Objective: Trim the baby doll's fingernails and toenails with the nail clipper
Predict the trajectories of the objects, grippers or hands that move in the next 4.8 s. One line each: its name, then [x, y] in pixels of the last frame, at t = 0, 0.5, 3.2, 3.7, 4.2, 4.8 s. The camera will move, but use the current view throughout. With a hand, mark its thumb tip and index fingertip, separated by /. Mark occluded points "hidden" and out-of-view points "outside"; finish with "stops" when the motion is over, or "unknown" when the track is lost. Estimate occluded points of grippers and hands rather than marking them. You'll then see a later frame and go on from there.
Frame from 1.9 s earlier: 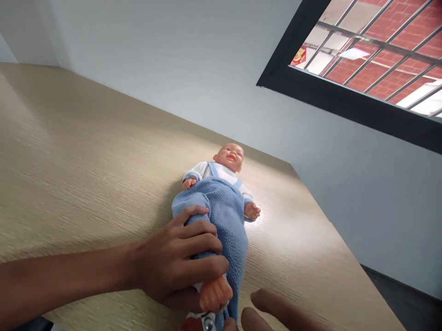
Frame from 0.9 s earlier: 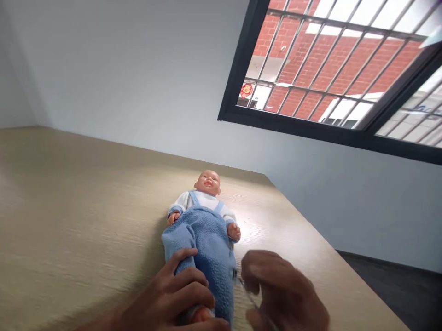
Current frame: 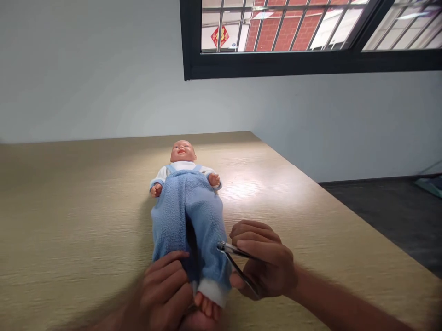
metal nail clipper: [237, 260] [216, 300] hidden hidden [210, 294] [201, 293]
left hand: [211, 316]/[188, 309] [196, 283]/[189, 267] [197, 280]/[205, 265] [197, 279]/[205, 264] [198, 280]/[205, 262] [200, 285]/[207, 265]
right hand: [235, 283]/[233, 250] [233, 299]/[221, 310] unknown

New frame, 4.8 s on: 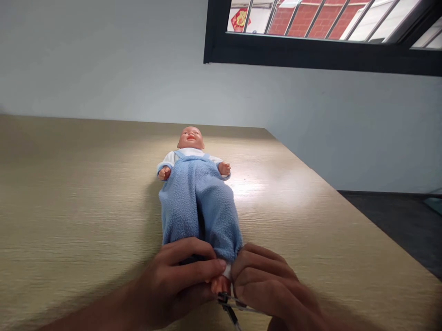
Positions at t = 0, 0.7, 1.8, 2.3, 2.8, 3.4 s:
baby doll in blue overalls: [195, 184] [190, 182] [184, 184] stops
metal nail clipper: [231, 306] [222, 316] [220, 309] [223, 312] [217, 308] [208, 309]
left hand: [220, 290]/[227, 267] [221, 301]/[227, 276] [214, 282]/[220, 270] [216, 282]/[221, 269] [214, 280]/[220, 266] [214, 284]/[221, 267]
right hand: outside/[241, 313] outside/[228, 311] [214, 320]/outside [216, 317]/outside [210, 307]/outside [199, 317]/[210, 311]

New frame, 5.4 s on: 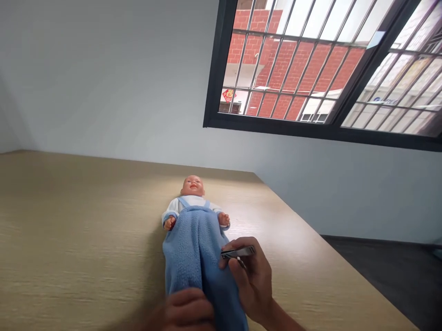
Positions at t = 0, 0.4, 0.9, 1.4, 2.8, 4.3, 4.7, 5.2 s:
baby doll in blue overalls: hidden [198, 232] [201, 238] [199, 241] [190, 241] [186, 242] [187, 245] [186, 246]
metal nail clipper: [237, 255] [237, 252] [238, 254] [239, 253] [191, 210] [178, 230] [183, 227] [181, 235]
right hand: [231, 256]/[231, 249] [235, 256]/[235, 247] [234, 255]/[236, 248] [235, 252]/[238, 248] [186, 217]/[188, 213] [175, 237]/[168, 231] [183, 240]/[175, 227] [183, 240]/[171, 232]

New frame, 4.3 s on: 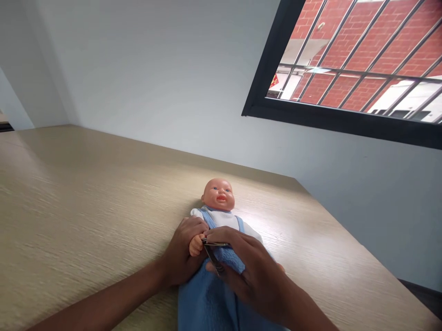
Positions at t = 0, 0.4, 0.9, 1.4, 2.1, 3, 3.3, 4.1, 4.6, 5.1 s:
baby doll in blue overalls: [220, 262] [220, 266] [218, 266] [218, 266] [217, 268] [216, 269] [216, 269] [217, 269] [219, 271] [226, 271]
metal nail clipper: [215, 251] [219, 245] [217, 257] [210, 265] [214, 266] [213, 271] [207, 270] [207, 279] [204, 280] [253, 231]
left hand: [215, 243]/[206, 250] [216, 243]/[209, 249] [214, 244]/[208, 250] [211, 244]/[210, 250] [207, 244]/[206, 249] [209, 246]/[206, 248] [207, 243]/[205, 248] [208, 242]/[206, 248] [209, 243]/[205, 248] [207, 323]/[203, 261]
right hand: [210, 259]/[203, 251] [218, 262]/[208, 243] [218, 263]/[204, 250] [216, 274]/[195, 261] [219, 264]/[203, 261] [217, 267]/[201, 265] [209, 270]/[199, 271] [211, 277]/[200, 274] [206, 282]/[197, 275] [246, 240]/[246, 222]

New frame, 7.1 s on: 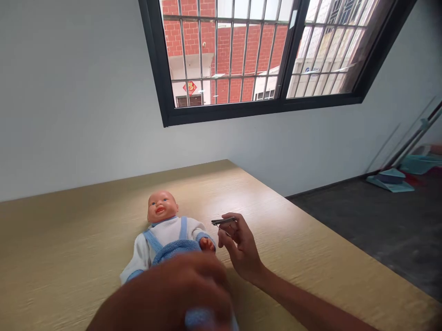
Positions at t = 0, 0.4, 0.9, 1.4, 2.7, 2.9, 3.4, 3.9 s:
baby doll in blue overalls: [174, 257] [179, 264] [184, 255] [181, 260] [179, 267] stops
metal nail clipper: [224, 222] [225, 236] [226, 238] [224, 240] [209, 253] [210, 251] [214, 246] [213, 252]
right hand: [220, 230]/[223, 220] [222, 239]/[224, 239] [218, 247]/[221, 236] [219, 247]/[218, 235] [206, 254]/[204, 253] [208, 254]/[206, 254] [209, 255]/[212, 244] [209, 256]/[211, 257]

